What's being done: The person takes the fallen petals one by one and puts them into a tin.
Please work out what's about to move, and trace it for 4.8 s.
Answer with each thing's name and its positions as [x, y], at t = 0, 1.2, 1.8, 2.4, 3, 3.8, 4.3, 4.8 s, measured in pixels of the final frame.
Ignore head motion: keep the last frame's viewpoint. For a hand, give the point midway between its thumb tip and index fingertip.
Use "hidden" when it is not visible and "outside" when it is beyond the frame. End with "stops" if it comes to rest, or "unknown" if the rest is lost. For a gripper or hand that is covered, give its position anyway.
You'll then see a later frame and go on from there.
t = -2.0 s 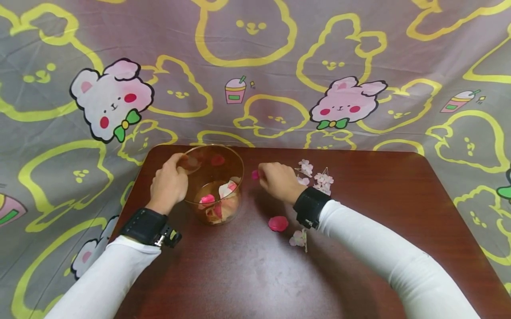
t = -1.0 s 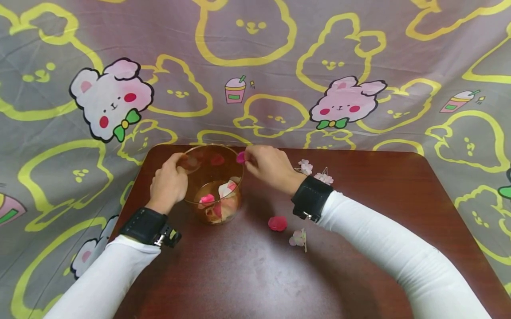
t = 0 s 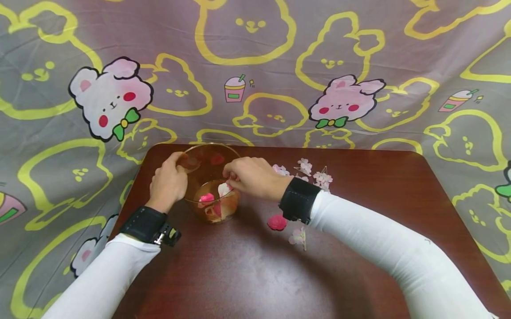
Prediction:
red-pink rose petal: [277, 222] [277, 222] [277, 222] [274, 225] [273, 226] [266, 213] [260, 203] [253, 193]
right hand: [218, 179] [250, 183] [260, 208] [262, 221] [263, 223] [257, 212] [250, 202] [244, 194]

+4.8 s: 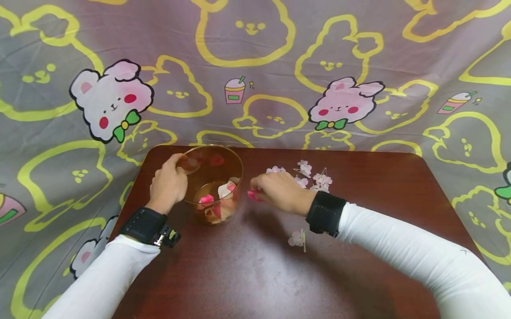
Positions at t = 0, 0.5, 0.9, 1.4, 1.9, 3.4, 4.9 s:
red-pink rose petal: [253, 194] [248, 187] [238, 185] [226, 179] [219, 174] [219, 211] [219, 211]
right hand: [244, 195] [239, 187] [231, 187] [218, 183] [212, 177] [245, 187] [284, 232]

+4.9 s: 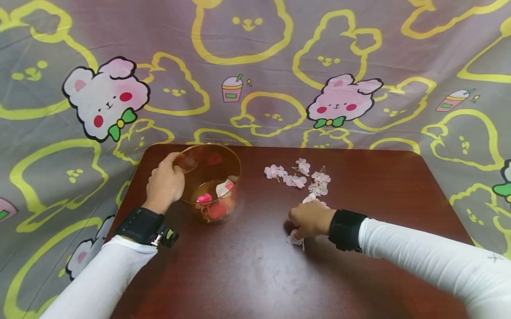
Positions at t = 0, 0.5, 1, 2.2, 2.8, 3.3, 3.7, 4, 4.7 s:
pale pink blossom sprig: [296, 237] [297, 238] [295, 234] [275, 205] [259, 191] [242, 182] [230, 175] [221, 173] [215, 195]
right hand: [283, 231] [283, 235] [281, 229] [264, 203] [249, 192] [235, 181] [223, 176] [215, 174] [211, 172]

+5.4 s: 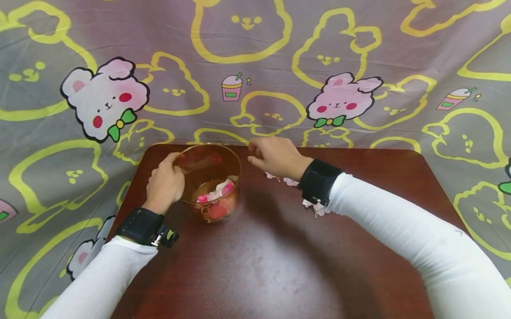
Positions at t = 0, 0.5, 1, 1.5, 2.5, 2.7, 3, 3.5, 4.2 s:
pale pink blossom sprig: [321, 176] [321, 176] [321, 176] [319, 176] [316, 168] [312, 167] [303, 166] [281, 164] [252, 166]
right hand: [240, 156] [279, 153] [300, 159] [308, 171] [305, 167] [301, 165] [292, 162] [271, 159] [242, 160]

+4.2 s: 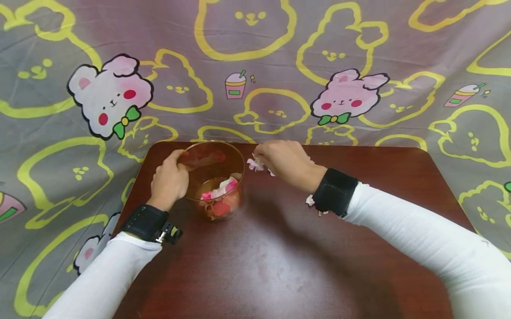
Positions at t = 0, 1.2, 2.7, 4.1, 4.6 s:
pale pink blossom sprig: [255, 164] [224, 187] stops
pale pink blossom sprig: [279, 169] [279, 169] [279, 169] [273, 165] [276, 158]
right hand: [246, 158] [213, 164] [265, 160] [269, 167] [272, 161]

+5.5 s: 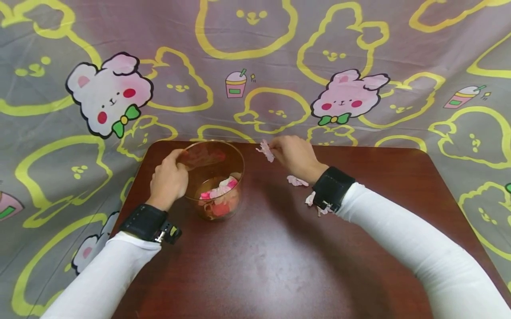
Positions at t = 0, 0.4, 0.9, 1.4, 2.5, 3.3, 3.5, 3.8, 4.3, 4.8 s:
pale pink blossom sprig: [266, 151] [255, 146] [238, 147] [218, 163] [219, 183] stops
right hand: [257, 152] [247, 147] [233, 148] [214, 163] [241, 150] [279, 155] [292, 161] [305, 173] [312, 184] [314, 177]

